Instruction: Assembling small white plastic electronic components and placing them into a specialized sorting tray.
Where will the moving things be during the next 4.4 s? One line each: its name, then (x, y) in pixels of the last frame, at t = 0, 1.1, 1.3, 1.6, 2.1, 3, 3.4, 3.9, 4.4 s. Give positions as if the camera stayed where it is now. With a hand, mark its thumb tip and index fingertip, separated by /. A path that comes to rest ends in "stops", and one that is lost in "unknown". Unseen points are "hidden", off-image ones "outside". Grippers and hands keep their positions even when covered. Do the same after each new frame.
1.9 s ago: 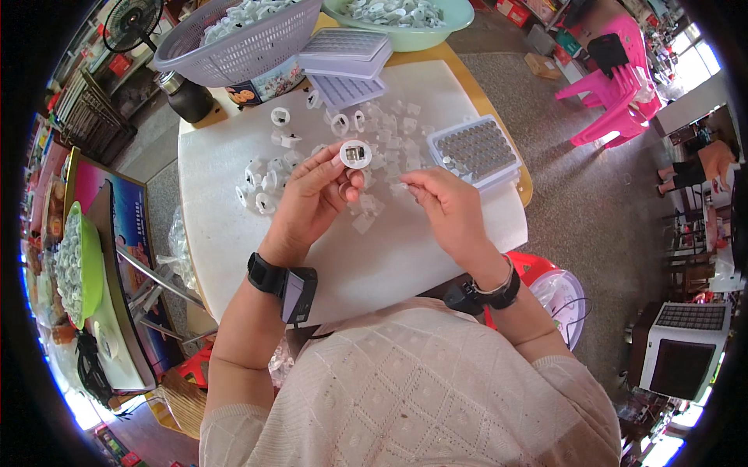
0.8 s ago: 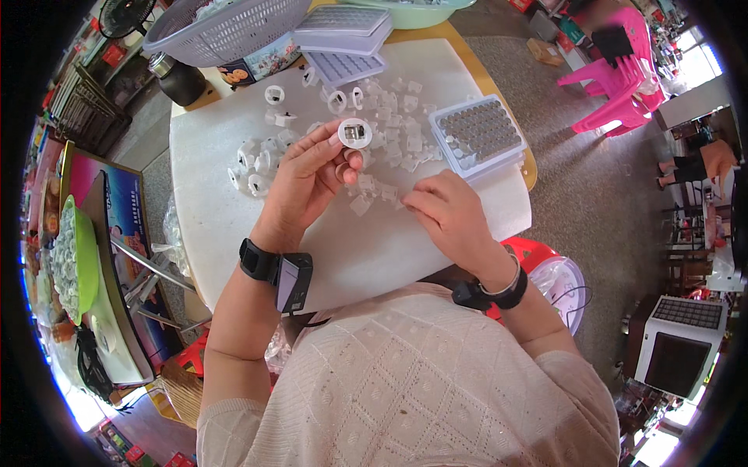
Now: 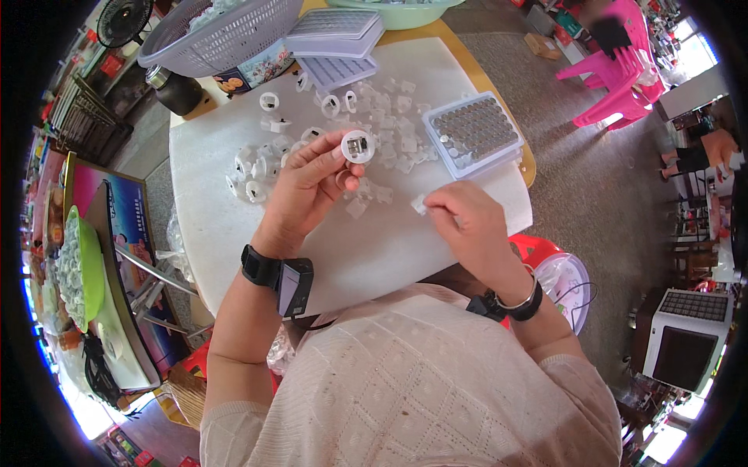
white round LED module: (358, 146) (379, 169) (382, 169) (382, 163) (373, 159) hidden hidden hidden hidden
small translucent plastic cover: (420, 204) (382, 169) (382, 170) (382, 163) hidden hidden hidden hidden hidden
white round LED module: (331, 106) (331, 106) (331, 106) (331, 106) (331, 106) (331, 106) (338, 121) (349, 141) (372, 163)
left hand: (335, 146)/(353, 132) (364, 169)/(380, 155) (366, 170)/(382, 156) (370, 168)/(378, 151) (364, 166)/(364, 152) (287, 122)/(298, 117) (308, 128)/(319, 124) (321, 140)/(345, 125) (349, 162)/(372, 143)
right hand: (435, 211)/(431, 205) (401, 179)/(402, 168) (395, 178)/(398, 162) (393, 171)/(398, 155) (387, 165)/(390, 150) (380, 140)/(366, 123) (364, 132)/(351, 111) (386, 168)/(375, 145) (397, 163)/(390, 146)

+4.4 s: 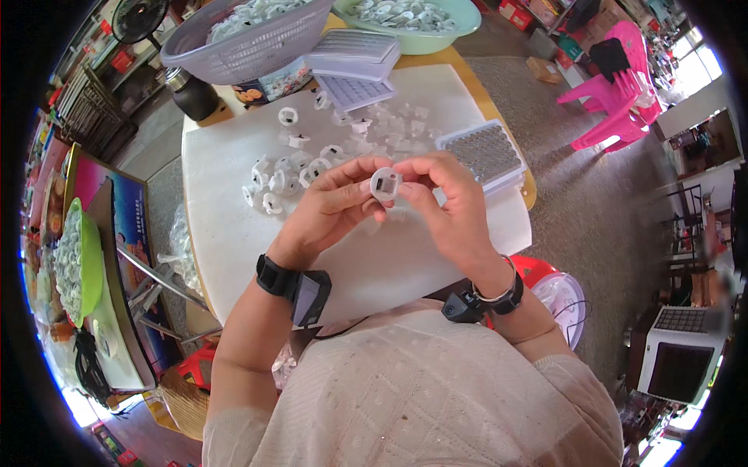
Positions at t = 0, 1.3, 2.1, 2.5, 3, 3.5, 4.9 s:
white round LED module: (385, 183) (372, 182) (390, 191) (390, 196) (392, 198) (379, 192) (391, 200)
left hand: (365, 181)/(386, 165) (358, 182)/(377, 165) (375, 188)/(393, 171) (378, 191)/(394, 179) (382, 193)/(395, 180) (371, 191)/(386, 179) (383, 197)/(399, 175)
right hand: (411, 184)/(405, 168) (463, 172)/(462, 167) (406, 198)/(410, 191) (402, 202)/(409, 195) (399, 203)/(402, 191) (459, 176)/(461, 163) (406, 201)/(406, 190)

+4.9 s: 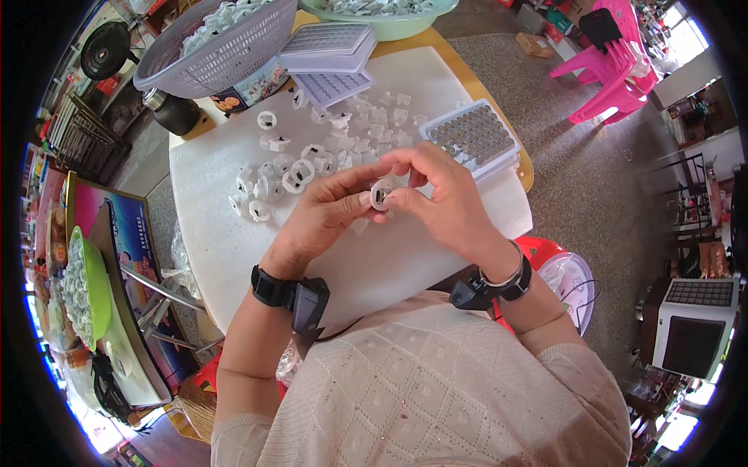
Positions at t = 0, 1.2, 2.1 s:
left hand: (372, 193)/(388, 168) (369, 190)/(382, 171) (361, 179)/(380, 173)
right hand: (397, 195)/(395, 184) (389, 199)/(382, 176) (390, 196)/(392, 178)

